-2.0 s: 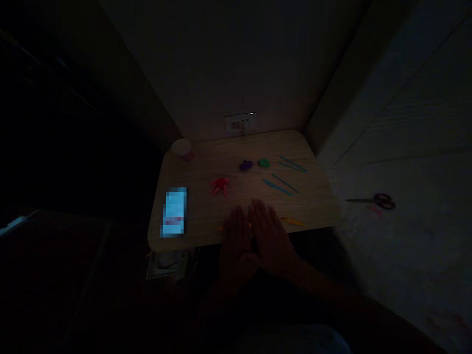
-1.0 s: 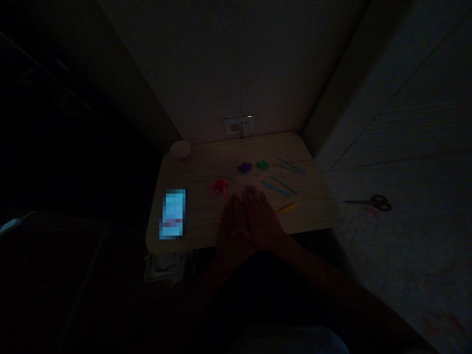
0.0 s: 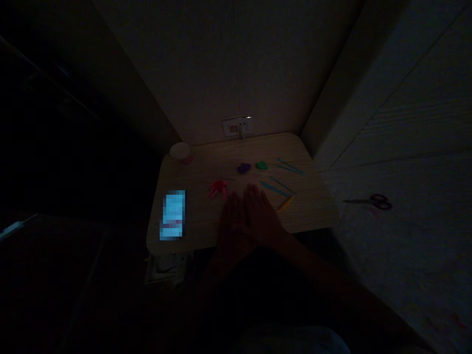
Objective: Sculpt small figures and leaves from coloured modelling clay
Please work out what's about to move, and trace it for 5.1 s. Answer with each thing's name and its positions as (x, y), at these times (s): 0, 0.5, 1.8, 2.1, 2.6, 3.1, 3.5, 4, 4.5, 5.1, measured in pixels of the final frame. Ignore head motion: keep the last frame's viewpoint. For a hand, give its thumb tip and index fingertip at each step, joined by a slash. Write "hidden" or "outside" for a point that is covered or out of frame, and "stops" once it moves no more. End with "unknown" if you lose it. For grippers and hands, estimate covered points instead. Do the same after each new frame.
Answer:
orange clay rope: (258, 214) (256, 226) (257, 225) (257, 226) (258, 223) (257, 222) (257, 220) (257, 224) (257, 225) (255, 220)
left hand: (252, 221)/(243, 196) (251, 246)/(243, 218) (252, 241)/(246, 214) (256, 246)/(248, 218) (250, 238)/(244, 213) (245, 238)/(240, 213) (244, 230)/(239, 207) (245, 235)/(240, 210) (244, 240)/(240, 215) (244, 231)/(238, 206)
right hand: (231, 224)/(244, 192) (239, 256)/(249, 212) (237, 249)/(246, 210) (238, 256)/(248, 212) (237, 248)/(247, 208) (236, 247)/(243, 208) (231, 238)/(244, 201) (232, 244)/(242, 206) (233, 250)/(241, 209) (232, 235)/(240, 201)

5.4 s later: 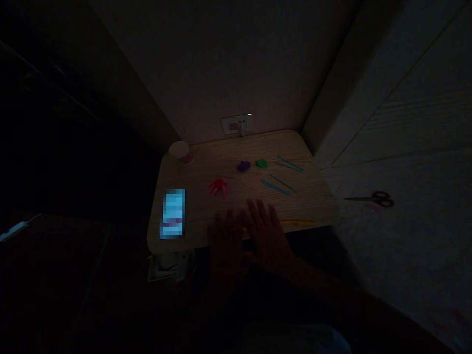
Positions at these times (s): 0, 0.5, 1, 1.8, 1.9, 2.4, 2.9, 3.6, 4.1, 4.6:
orange clay rope: (255, 225) (254, 225) (253, 224) (255, 184) (254, 184) (252, 197) (253, 199) (259, 196) stops
left hand: (246, 246)/(241, 217) (246, 239)/(240, 213) (220, 239)/(215, 216) (233, 224)/(229, 215) (236, 222)/(231, 214) (225, 224)/(221, 214) (254, 209)/(258, 223) (252, 225)/(255, 221) (255, 226)/(248, 225) (260, 237)/(251, 236)
right hand: (235, 254)/(241, 211) (237, 251)/(240, 211) (275, 226)/(273, 205) (273, 200)/(271, 194) (270, 201)/(268, 195) (264, 213)/(263, 200) (260, 216)/(266, 209) (274, 201)/(271, 198) (280, 207)/(277, 197) (261, 240)/(257, 234)

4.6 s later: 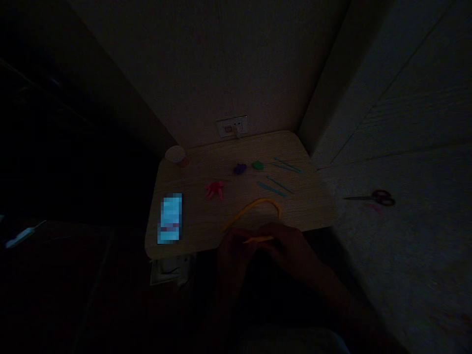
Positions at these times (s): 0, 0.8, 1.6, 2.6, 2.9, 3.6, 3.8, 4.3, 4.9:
orange clay rope: (255, 203) (253, 205) (245, 214) (250, 213) (251, 212) (261, 208) stops
left hand: (256, 241)/(248, 240) (217, 244)/(220, 238) (188, 222)/(191, 210) (223, 224)/(227, 220) (231, 222)/(232, 221) (233, 216)/(234, 216) (234, 215)/(234, 217) (232, 218)/(233, 215) (230, 224)/(232, 213)
right hand: (258, 244)/(254, 238) (225, 238)/(219, 230) (249, 215)/(241, 209) (266, 209)/(262, 208) (264, 210)/(260, 208) (237, 216)/(237, 216) (236, 215)/(233, 215) (247, 224)/(243, 223) (248, 248)/(243, 226)

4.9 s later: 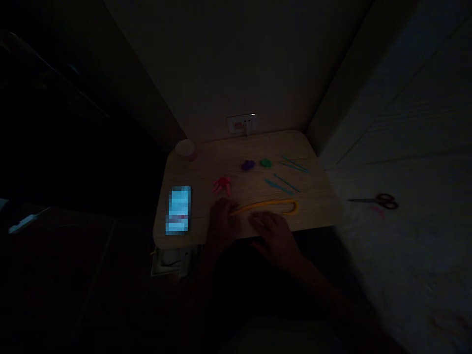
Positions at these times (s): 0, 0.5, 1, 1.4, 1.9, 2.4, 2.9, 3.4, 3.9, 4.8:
left hand: (236, 218)/(239, 208) (236, 217)/(239, 208) (241, 213)/(241, 211) (217, 233)/(217, 222) (231, 230)/(227, 208) (253, 238)/(238, 207) (261, 248)/(242, 215) (255, 232)/(240, 204) (251, 230)/(241, 205) unknown
right hand: (253, 241)/(250, 220) (263, 240)/(256, 233) (258, 222)/(250, 214) (226, 244)/(234, 208) (231, 232)/(232, 203) (240, 229)/(235, 205) (242, 244)/(240, 211) (241, 235)/(241, 203) (242, 231)/(238, 204) (244, 238)/(237, 213)

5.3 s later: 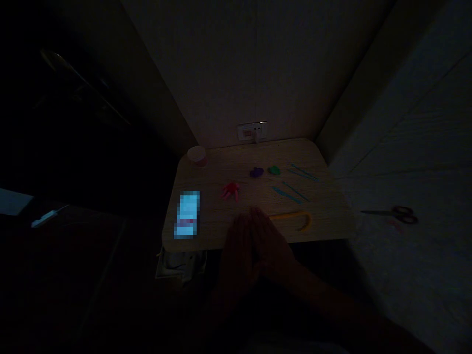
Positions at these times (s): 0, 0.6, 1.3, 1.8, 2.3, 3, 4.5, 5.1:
left hand: (266, 257)/(249, 222) (266, 256)/(248, 222) (258, 242)/(243, 211) (254, 244)/(240, 215) (260, 243)/(243, 214) (261, 247)/(248, 216) (257, 244)/(251, 216) (272, 239)/(266, 207)
right hand: (250, 248)/(246, 220) (251, 245)/(245, 219) (248, 234)/(244, 210) (253, 252)/(257, 208) (248, 252)/(253, 211) (246, 256)/(251, 215) (244, 257)/(250, 216) (261, 241)/(265, 205)

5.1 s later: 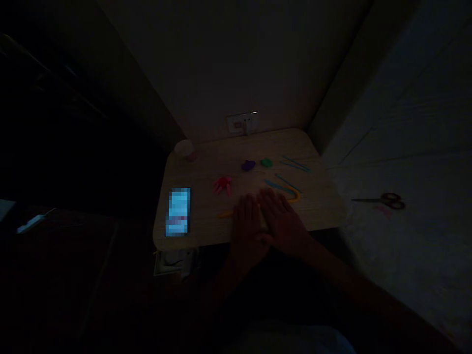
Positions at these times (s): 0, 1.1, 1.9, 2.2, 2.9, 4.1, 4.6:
orange clay rope: (264, 206) (264, 207) (266, 214) (270, 213) (268, 211) (269, 216) (272, 216)
left hand: (265, 231)/(257, 200) (262, 231)/(256, 203) (274, 241)/(259, 207) (276, 237)/(268, 204) (274, 232)/(268, 202) (276, 236)/(271, 206) (279, 238)/(267, 205)
right hand: (253, 234)/(257, 198) (247, 237)/(257, 201) (261, 243)/(269, 205) (266, 239)/(273, 202) (260, 230)/(268, 198) (261, 236)/(269, 202) (273, 237)/(279, 199)

